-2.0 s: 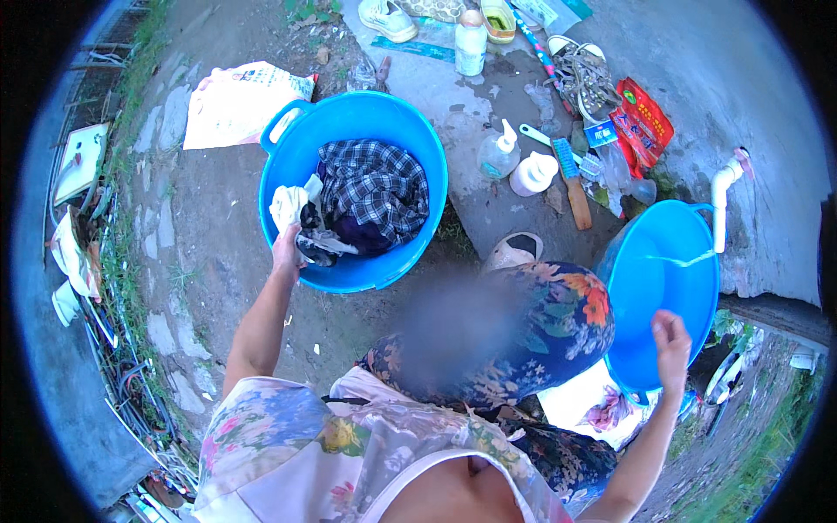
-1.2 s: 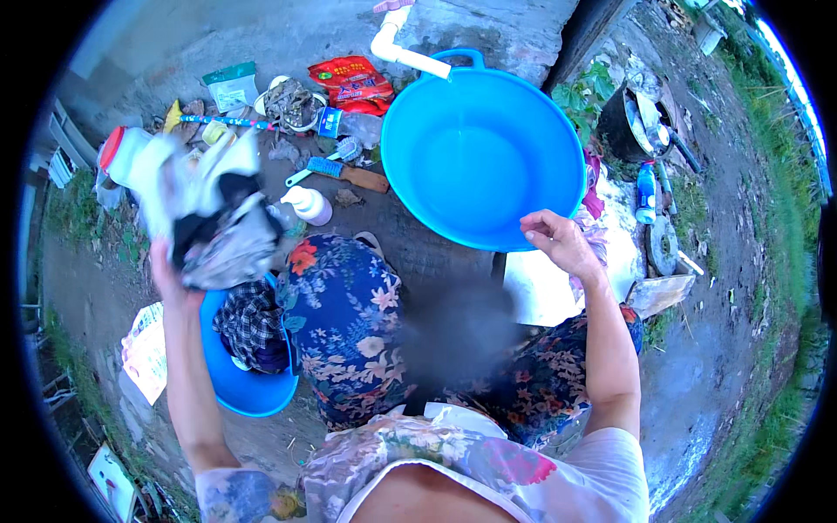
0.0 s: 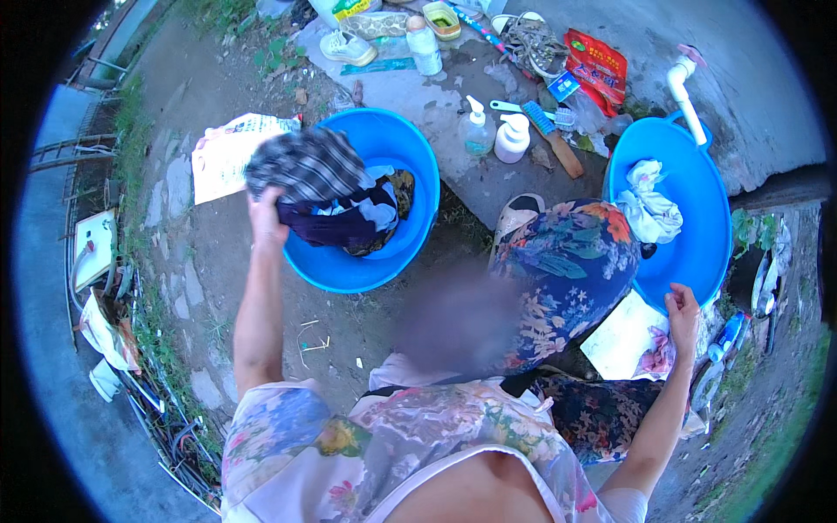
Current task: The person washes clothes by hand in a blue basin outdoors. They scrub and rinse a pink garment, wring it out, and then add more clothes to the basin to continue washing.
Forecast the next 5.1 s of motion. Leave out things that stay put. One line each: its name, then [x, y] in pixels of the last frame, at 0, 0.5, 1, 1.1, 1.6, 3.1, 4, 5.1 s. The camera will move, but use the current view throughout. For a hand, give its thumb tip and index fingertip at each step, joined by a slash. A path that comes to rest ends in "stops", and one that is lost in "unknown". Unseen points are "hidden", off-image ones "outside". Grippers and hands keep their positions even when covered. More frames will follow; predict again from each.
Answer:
plaid and dark purple clothes bundle: [318, 186] outside [660, 220] [660, 220] [660, 220] [660, 220] hidden hidden
brown and yellow patterned garment: [399, 196] [399, 196] [399, 196] [399, 196] [399, 196] outside [687, 248] [687, 248]
white garment with colorful print: [377, 199] [377, 199] [377, 199] [377, 199] [364, 205] [230, 58] [644, 196] [644, 196]
right hand: [668, 295]/[672, 285] [668, 294]/[673, 285] [670, 294]/[676, 281] [669, 297]/[675, 283] [681, 311]/[685, 299] [666, 289]/[671, 281] [695, 304]/[693, 308] [684, 302]/[688, 303]

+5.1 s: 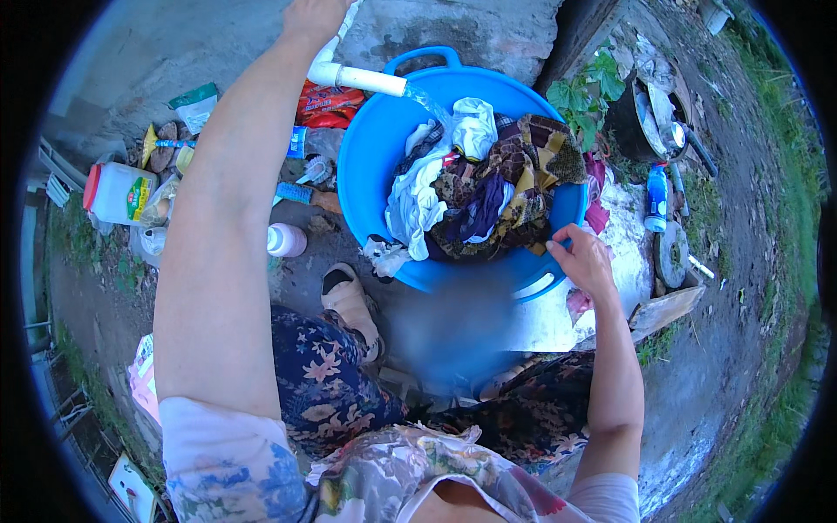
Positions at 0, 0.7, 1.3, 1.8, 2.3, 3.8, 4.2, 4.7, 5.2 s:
white garment with colorful print: [432, 183] [432, 183] [432, 183] [432, 183] [432, 183] [434, 213] [435, 206] [439, 165] [472, 172]
gray sock: [385, 255] [385, 255] [415, 227] [448, 238] [448, 238] [448, 238] [448, 238] [448, 238] hidden
left hand: outside [329, 172]/[329, 147] [318, 210]/[320, 181] [396, 195]/[401, 167] [382, 196]/[391, 168] [389, 233]/[396, 210] [396, 235]/[407, 198] [419, 173]/[422, 136] [461, 224]/[441, 181]
right hand: [552, 246]/[560, 240] [554, 233]/[563, 230] [398, 263]/[396, 237] [584, 270]/[593, 253] [530, 377]/[540, 350] [445, 330]/[448, 320] [449, 218]/[465, 187] [458, 173]/[468, 165] [476, 165]/[488, 163]

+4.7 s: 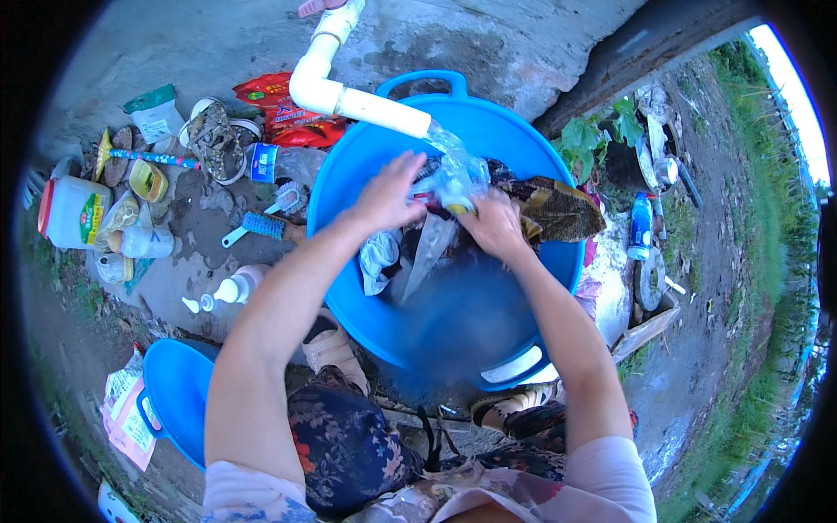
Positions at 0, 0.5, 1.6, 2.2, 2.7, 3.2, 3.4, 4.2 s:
white garment with colorful print: [438, 194] [471, 202] [454, 210] [428, 199] [424, 205] [425, 196] [438, 199] [436, 202]
left hand: [418, 205]/[425, 161] [465, 270]/[442, 216] [464, 194]/[483, 201] [456, 189]/[467, 191] [493, 193]/[482, 182] [408, 161]/[443, 167] [464, 177]/[480, 179] [456, 174]/[480, 184]
right hand: [463, 208]/[473, 198] [484, 200]/[495, 197] [488, 181]/[506, 184] [464, 194]/[479, 188] [500, 163]/[453, 170] [435, 205]/[438, 192] [485, 164]/[497, 156] [481, 174]/[490, 166]

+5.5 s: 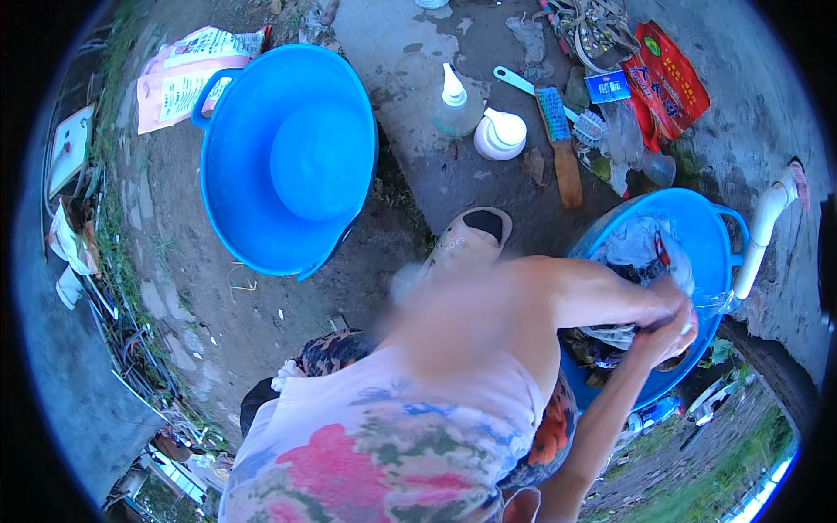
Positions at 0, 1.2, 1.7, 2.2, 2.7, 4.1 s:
white garment with colorful print: [647, 255] [654, 272] [640, 248] [644, 249] [652, 240] [650, 244]
left hand: [695, 309]/[682, 302] [664, 288]/[644, 290] [663, 241]/[665, 259] [661, 269]/[658, 273] [680, 289]/[675, 273] [660, 265]/[660, 273]
right hand: [689, 308]/[696, 309] [686, 311]/[688, 295] [638, 272]/[651, 284] [662, 285]/[672, 283] [680, 280]/[661, 257] [666, 273]/[671, 281]

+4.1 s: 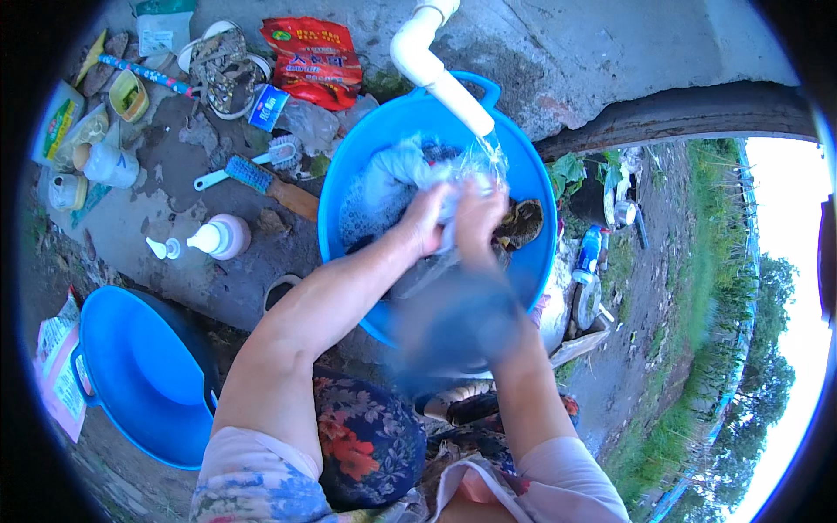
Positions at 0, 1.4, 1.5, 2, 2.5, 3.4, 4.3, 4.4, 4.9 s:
white garment with colorful print: [425, 173] [472, 181] [452, 183] [447, 187] [462, 182] [450, 215] [449, 225] [438, 220] [459, 233]
left hand: [448, 179]/[458, 183] [432, 163]/[460, 199] [425, 160]/[463, 185] [442, 186]/[458, 187] [456, 178]/[459, 174] [429, 231]/[421, 187] [424, 251]/[424, 192] [413, 246]/[413, 194] [416, 243]/[416, 188]
right hand: [460, 179]/[473, 178] [518, 173]/[505, 160] [465, 208]/[467, 194] [438, 200]/[459, 200] [495, 175]/[499, 187] [455, 192]/[457, 192] [444, 266]/[448, 252] [420, 254]/[430, 245] [464, 232]/[464, 222]

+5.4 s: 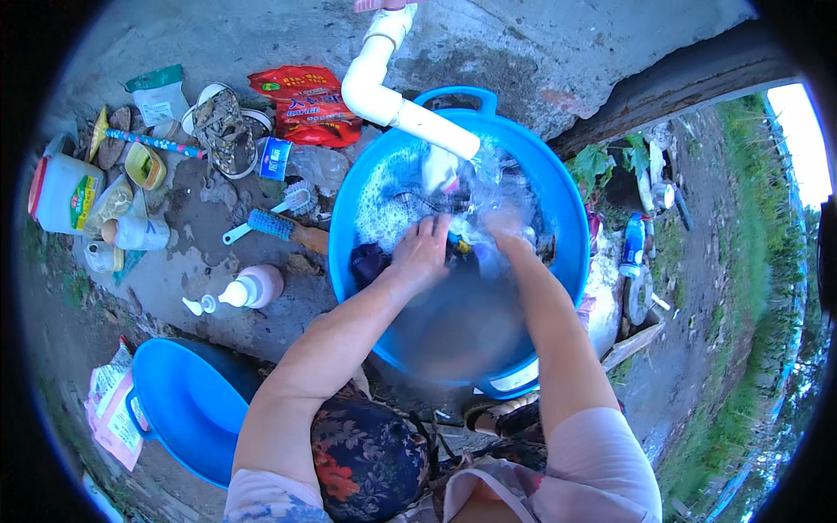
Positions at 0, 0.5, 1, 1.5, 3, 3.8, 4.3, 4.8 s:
white garment with colorful print: [488, 242] [468, 264] [470, 257] [480, 255] [498, 261] [502, 260] [504, 227] [506, 220]
pink tap handle: [382, 4] hidden hidden hidden [381, 2] [403, 2] stops
left hand: [443, 270]/[443, 214] [438, 262]/[445, 216] [441, 247]/[443, 210] [438, 243]/[441, 210] [436, 3]/outside [426, 51]/[412, 39] [486, 188]/[492, 204] [486, 219]/[492, 212]
right hand: [478, 211]/[479, 210] [449, 255]/[456, 250] [470, 289]/[475, 280] [488, 270]/[488, 250] [525, 264]/[520, 268] [525, 262]/[518, 266] [521, 203]/[521, 211] [517, 198]/[524, 201]

